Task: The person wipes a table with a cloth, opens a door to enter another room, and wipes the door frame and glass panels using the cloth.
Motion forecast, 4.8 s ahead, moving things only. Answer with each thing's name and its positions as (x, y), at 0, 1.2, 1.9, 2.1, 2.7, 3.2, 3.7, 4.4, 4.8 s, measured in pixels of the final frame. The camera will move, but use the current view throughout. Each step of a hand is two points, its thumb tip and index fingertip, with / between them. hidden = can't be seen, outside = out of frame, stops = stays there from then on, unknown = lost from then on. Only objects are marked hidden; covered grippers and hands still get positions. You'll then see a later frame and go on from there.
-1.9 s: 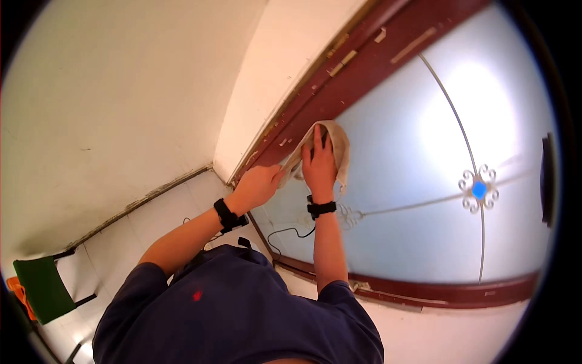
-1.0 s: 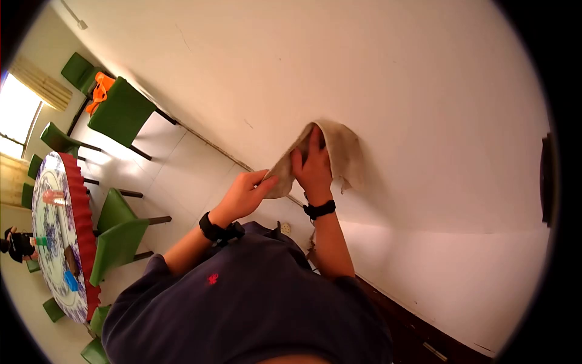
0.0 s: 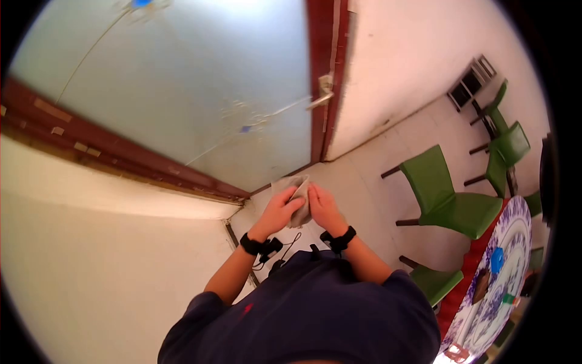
beige cloth: (296, 196) (392, 147) (367, 138) (367, 181) (279, 295) (198, 233) (209, 271) (232, 307) (222, 289)
red wooden door with frosted glass: (200, 91) (209, 86) (158, 187) (168, 215) (184, 297) (203, 303) (221, 292) (200, 287) (199, 281)
left hand: (301, 200)/(304, 194) (340, 112)/(331, 116) (345, 199)/(332, 181) (344, 214)/(332, 199) (286, 310)/(273, 310) (278, 335)/(270, 338) (328, 346)/(320, 348) (302, 338)/(289, 349) (302, 344)/(287, 349)
right hand: (308, 187)/(303, 186) (400, 137)/(396, 141) (382, 151)/(367, 147) (384, 195)/(366, 197) (314, 318)/(280, 313) (203, 244)/(186, 227) (248, 301)/(207, 283) (269, 336)/(236, 329) (245, 317)/(211, 294)

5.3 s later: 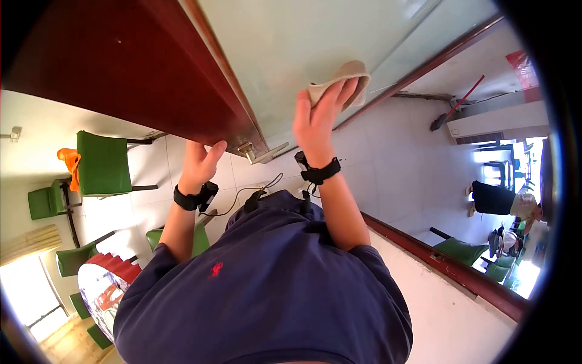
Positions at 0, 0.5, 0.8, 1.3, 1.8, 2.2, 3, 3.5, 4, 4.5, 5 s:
beige cloth: (344, 80) (303, 79) (300, 91) (300, 90) (268, 125) (260, 133) (259, 139) (269, 132) (276, 126) (293, 99) (293, 108)
red wooden door with frosted glass: (318, 59) (320, 58) (324, 59) (324, 58) (338, 55) (346, 53) (341, 58) (339, 56) (338, 58) (350, 47) (363, 42)
left hand: (222, 141)/(220, 126) (225, 141)/(221, 123) (226, 141)/(221, 123) (227, 142)/(221, 120) (229, 144)/(226, 121) (229, 146)/(225, 126) (229, 144)/(226, 126) (228, 143)/(223, 121) (229, 149)/(222, 121) (231, 152)/(227, 134) (233, 155)/(231, 135)
right hand: (297, 90)/(344, 65) (246, 123)/(247, 90) (262, 121)/(263, 93) (261, 126)/(259, 97) (265, 135)/(268, 105) (267, 132)/(269, 106) (270, 129)/(266, 107) (280, 117)/(282, 99) (290, 110)/(292, 88) (306, 90)/(309, 61) (319, 80)/(328, 45)

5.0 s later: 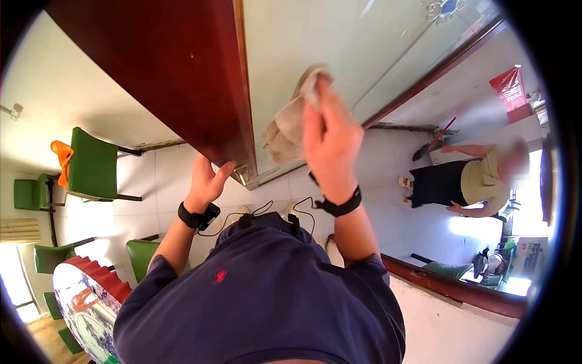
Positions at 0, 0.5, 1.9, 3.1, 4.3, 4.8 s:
beige cloth: (291, 120) (263, 110) (327, 37) outside hidden (215, 157)
red wooden door with frosted glass: (350, 73) (354, 55) (342, 6) outside (274, 7) (292, 37)
left hand: (230, 163)/(230, 145) (230, 155)/(228, 138) (209, 78)/(209, 71) (209, 66)/(208, 59) (199, 96)/(206, 83) (211, 126)/(224, 118)
right hand: (313, 100)/(322, 73) (282, 88)/(289, 57) (335, 26)/(350, 15) outside (263, 110)/(278, 110) (268, 153)/(285, 156)

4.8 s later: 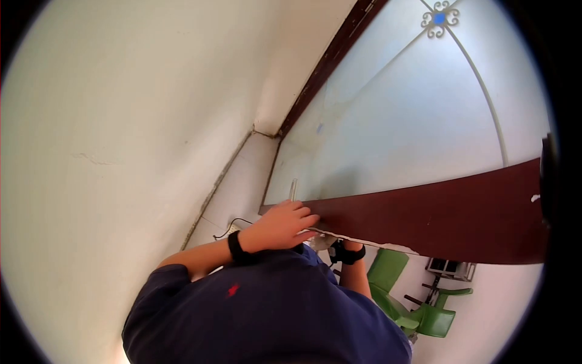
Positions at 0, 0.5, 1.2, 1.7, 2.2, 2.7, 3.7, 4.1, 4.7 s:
beige cloth: (322, 242) (320, 242) (315, 252) (335, 245) (311, 232) (295, 229) (298, 216) (301, 232) (302, 234)
red wooden door with frosted glass: (373, 123) (363, 129) (374, 130) (369, 135) (313, 180) stops
left hand: (310, 232)/(312, 217) (293, 224)/(299, 207) (284, 229)/(303, 209) (290, 230)/(307, 219) (295, 234)/(312, 224) (292, 234)/(309, 223) (273, 219)/(285, 211) (279, 213)/(292, 207) (283, 216)/(295, 213)
right hand: (359, 201)/(364, 191) (357, 209)/(362, 199) (332, 257)/(327, 247) (340, 255)/(353, 243) (319, 242)/(328, 238) (300, 243)/(308, 237) (301, 234)/(304, 232) (314, 248)/(313, 248) (316, 244)/(315, 245)

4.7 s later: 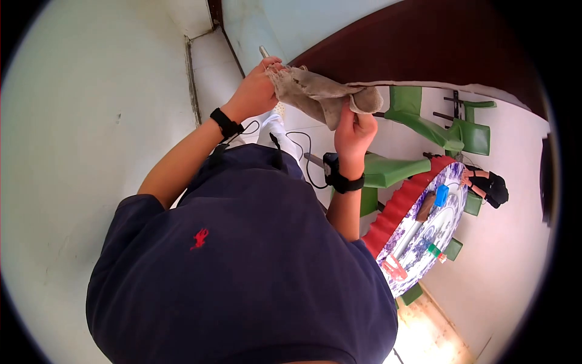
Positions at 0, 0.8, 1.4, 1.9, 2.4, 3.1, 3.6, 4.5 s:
beige cloth: (318, 95) (380, 101) (362, 118) (389, 68) outside outside outside hidden
red wooden door with frosted glass: (291, 23) outside outside stops
left hand: (281, 88)/(292, 76) (263, 90)/(275, 74) (237, 123)/(233, 111) (278, 99)/(271, 89) outside outside outside unknown
right hand: (345, 97)/(343, 99) (379, 104)/(396, 79) (371, 95)/(359, 90) (384, 53)/(374, 49) outside outside outside unknown

